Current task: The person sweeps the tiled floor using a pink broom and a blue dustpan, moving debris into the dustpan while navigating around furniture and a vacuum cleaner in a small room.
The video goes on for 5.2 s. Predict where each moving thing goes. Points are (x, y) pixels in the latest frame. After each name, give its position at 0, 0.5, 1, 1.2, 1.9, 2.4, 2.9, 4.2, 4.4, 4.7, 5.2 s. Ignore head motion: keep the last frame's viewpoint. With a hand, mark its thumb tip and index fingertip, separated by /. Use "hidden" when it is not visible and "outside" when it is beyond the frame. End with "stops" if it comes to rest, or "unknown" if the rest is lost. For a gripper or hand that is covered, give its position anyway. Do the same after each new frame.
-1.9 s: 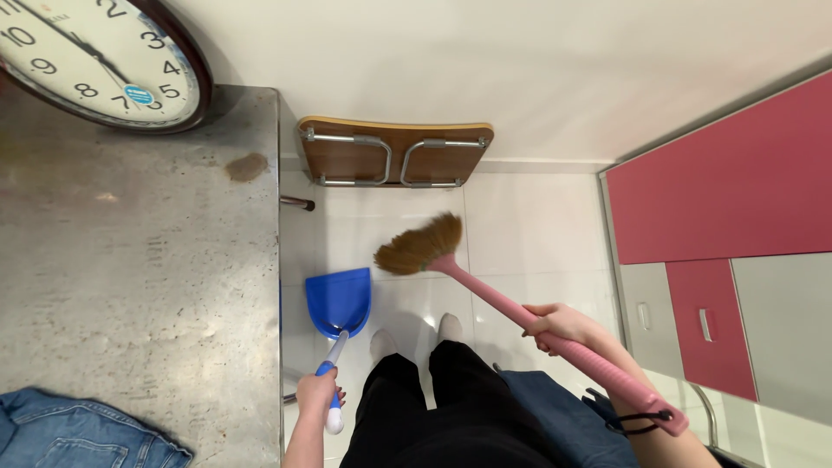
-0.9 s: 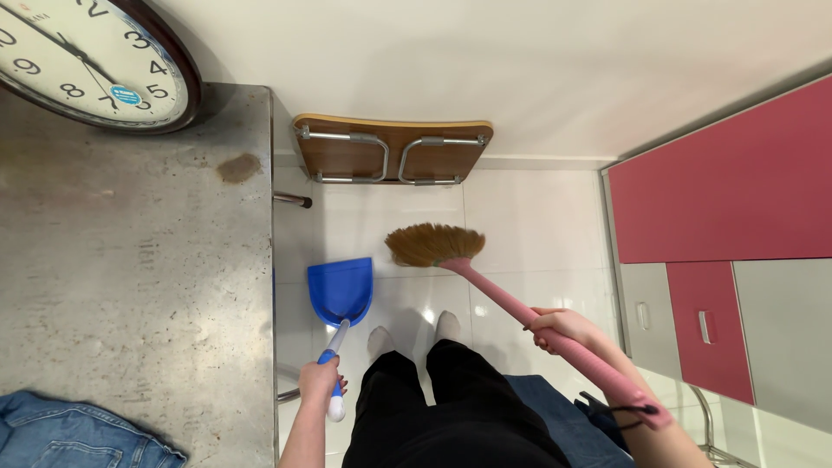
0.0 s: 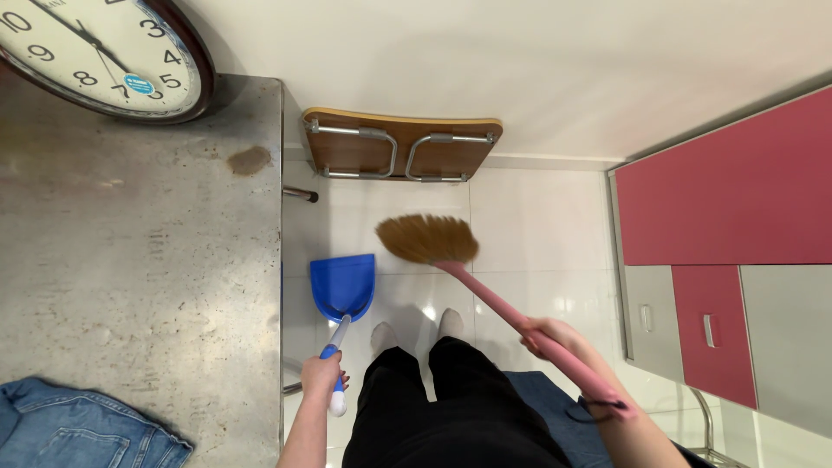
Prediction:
pink broom: (494, 302) (516, 302) (440, 269) (472, 286) (455, 316) (336, 335) (430, 311) (481, 314) (511, 360) (560, 357) (581, 287)
blue dustpan: (343, 291) (347, 292) (342, 298) (338, 308) (350, 363) (334, 370) (341, 366) (352, 319) (366, 313) (393, 294) (414, 276)
left hand: (339, 353)/(337, 361) (342, 353)/(343, 362) (347, 360)/(343, 371) (348, 369)/(345, 380) (368, 432)/(373, 440) (355, 452)/(361, 465) (341, 453)/(341, 463) (336, 385)/(334, 395) (350, 373)/(348, 380) (371, 352)/(362, 360) (377, 317)/(361, 321)
right hand: (519, 325)/(517, 333) (538, 327)/(533, 327) (461, 293)/(458, 278) (498, 310)/(490, 292) (492, 334)/(463, 311) (363, 353)/(346, 329) (456, 337)/(451, 325) (498, 334)/(494, 335) (533, 392)/(520, 377) (591, 388)/(580, 372) (586, 309)/(588, 303)

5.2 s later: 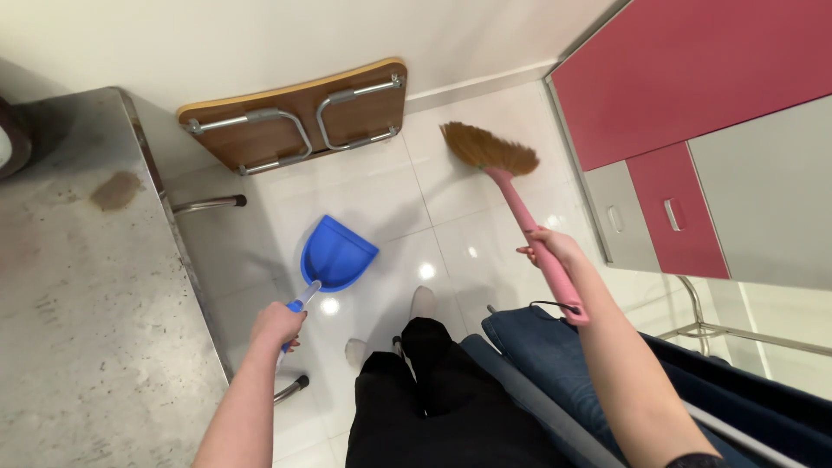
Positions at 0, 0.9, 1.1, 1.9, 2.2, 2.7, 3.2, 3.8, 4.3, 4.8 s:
pink broom: (521, 213) (475, 255) (454, 278) (517, 230) (471, 236) (421, 293) (531, 245) (435, 297) (492, 284) (574, 224)
blue dustpan: (334, 259) (332, 253) (329, 253) (320, 264) (317, 269) (305, 280) (313, 279) (312, 287) (325, 281) (375, 241)
left hand: (303, 314)/(291, 322) (270, 291)/(271, 297) (266, 294)/(267, 300) (271, 318)/(270, 323) (272, 323)/(275, 328) (273, 324)/(275, 327) (268, 334)/(271, 337) (269, 336)/(274, 342) (274, 324)/(274, 332) (334, 278)/(329, 283)
right hand: (529, 235)/(533, 227) (496, 301)/(494, 262) (485, 316)/(473, 281) (544, 276)/(536, 231) (487, 273)/(488, 239) (455, 324)/(442, 289) (562, 284)/(555, 246) (461, 340)/(452, 299) (541, 316)/(520, 278) (579, 266)/(588, 232)

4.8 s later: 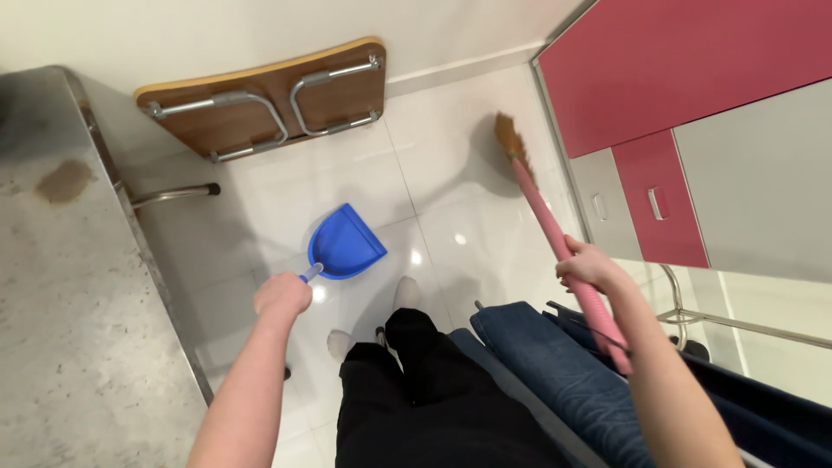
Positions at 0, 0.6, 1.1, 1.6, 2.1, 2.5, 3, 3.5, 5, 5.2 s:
pink broom: (551, 229) (465, 280) (543, 260) (472, 217) (335, 258) (352, 321) (492, 246) (490, 244) (555, 257) (517, 271)
blue dustpan: (343, 247) (348, 242) (361, 227) (318, 244) (263, 293) (258, 308) (305, 263) (360, 242) (403, 212) (405, 212)
left hand: (297, 289)/(294, 293) (313, 271)/(314, 277) (312, 269)/(310, 276) (276, 304)/(277, 319) (229, 352)/(242, 364) (224, 351)/(238, 363) (262, 320)/(266, 329) (323, 278)/(323, 283) (356, 243)/(351, 250) (358, 242)/(352, 247)
right hand: (555, 273)/(566, 236) (505, 318)/(485, 283) (583, 301)/(561, 264) (493, 265)/(486, 222) (366, 308)/(353, 267) (405, 352)/(388, 315) (528, 298)/(518, 253) (502, 281)/(502, 250) (560, 288)/(564, 269) (531, 313)/(524, 284)

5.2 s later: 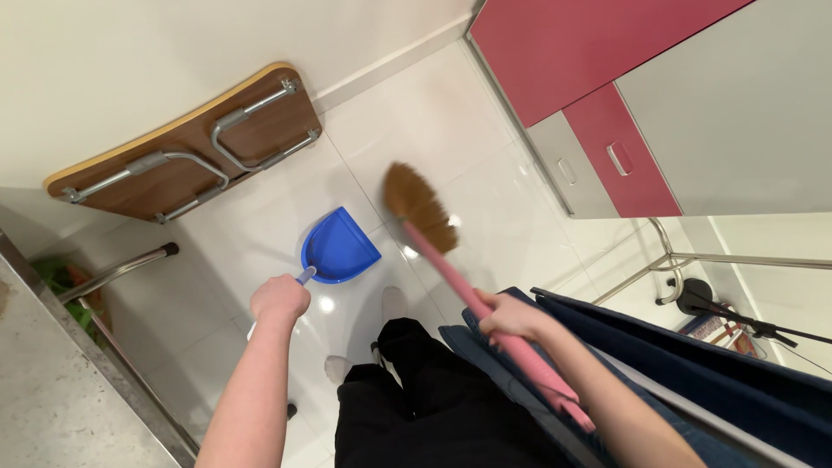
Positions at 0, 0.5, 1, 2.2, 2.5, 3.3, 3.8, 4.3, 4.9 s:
pink broom: (463, 287) (498, 284) (563, 245) (380, 368) (333, 343) (283, 465) (284, 395) (269, 465) (280, 385)
blue dustpan: (337, 250) (330, 261) (324, 270) (252, 345) (225, 378) (215, 427) (204, 426) (207, 428) (215, 410)
left hand: (289, 297)/(290, 300) (287, 306)/(288, 308) (282, 312)/(283, 313) (241, 400)/(249, 398) (229, 440)/(238, 433) outside/(234, 454) outside/(223, 461) (228, 456)/(238, 447) (237, 450)/(245, 443)
right hand: (481, 332)/(476, 296) (541, 316)/(520, 282) (566, 280)/(578, 250) (413, 408)/(402, 352) (363, 389)/(356, 330) outside/(329, 441) (317, 442)/(310, 378) outside/(306, 439) (314, 430)/(299, 368)

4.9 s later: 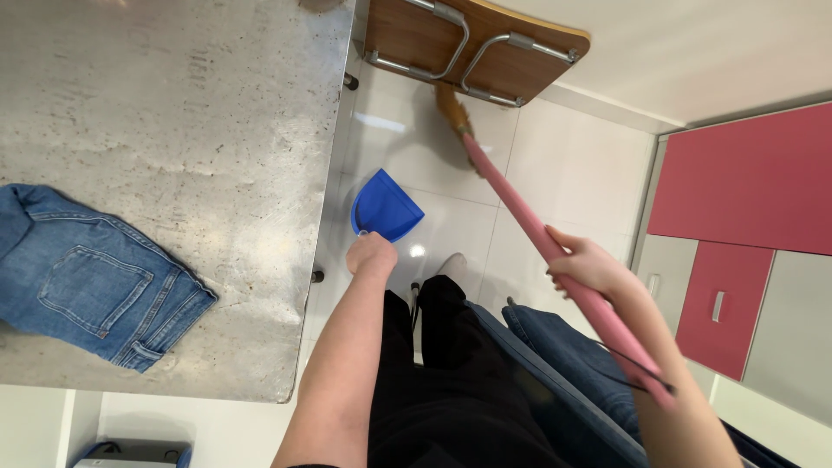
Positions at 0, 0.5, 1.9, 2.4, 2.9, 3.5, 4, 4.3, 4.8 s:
pink broom: (532, 226) (472, 275) (430, 194) (419, 233) (414, 272) (404, 327) (383, 403) (357, 446) outside
blue dustpan: (383, 212) (367, 222) (352, 295) (312, 324) (303, 337) (305, 389) outside outside outside
left hand: (377, 252)/(375, 255) (373, 253)/(372, 254) (363, 371)/(363, 369) (318, 393)/(324, 396) (303, 413)/(303, 407) (309, 464)/(308, 455) outside outside outside
right hand: (548, 273)/(544, 227) (511, 315)/(497, 279) (450, 226)/(452, 192) (428, 261)/(439, 233) (418, 304)/(436, 275) (407, 362)/(428, 326) (390, 449)/(404, 395) outside/(382, 437) outside

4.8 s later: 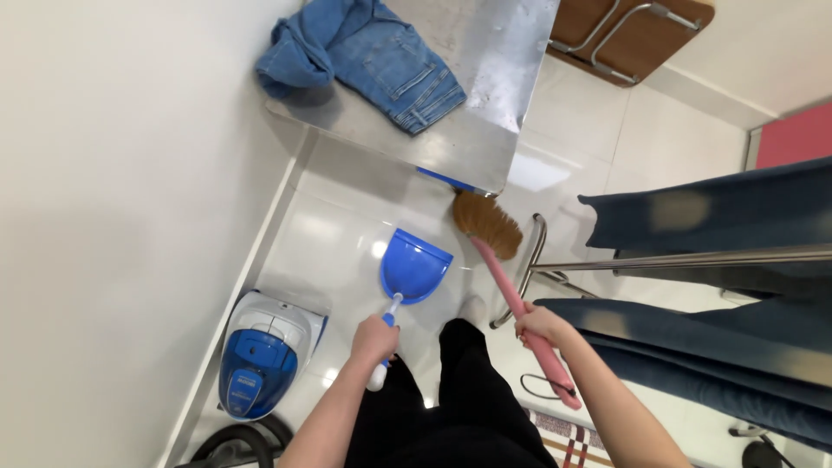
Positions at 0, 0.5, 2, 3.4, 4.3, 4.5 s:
pink broom: (507, 289) (459, 321) (441, 287) (425, 275) (454, 304) (448, 288)
blue dustpan: (413, 272) (339, 288) (303, 286) (296, 305) (302, 299) (300, 299)
left hand: (399, 328)/(386, 332) (331, 350)/(325, 357) (305, 354)/(302, 363) (303, 369)/(306, 379) (309, 363)/(307, 373) (307, 361)/(309, 370)
right hand: (516, 334)/(525, 305) (478, 362)/(481, 329) (468, 329)/(472, 296) (448, 308)/(443, 275) (486, 339)/(491, 312) (476, 322)/(471, 291)

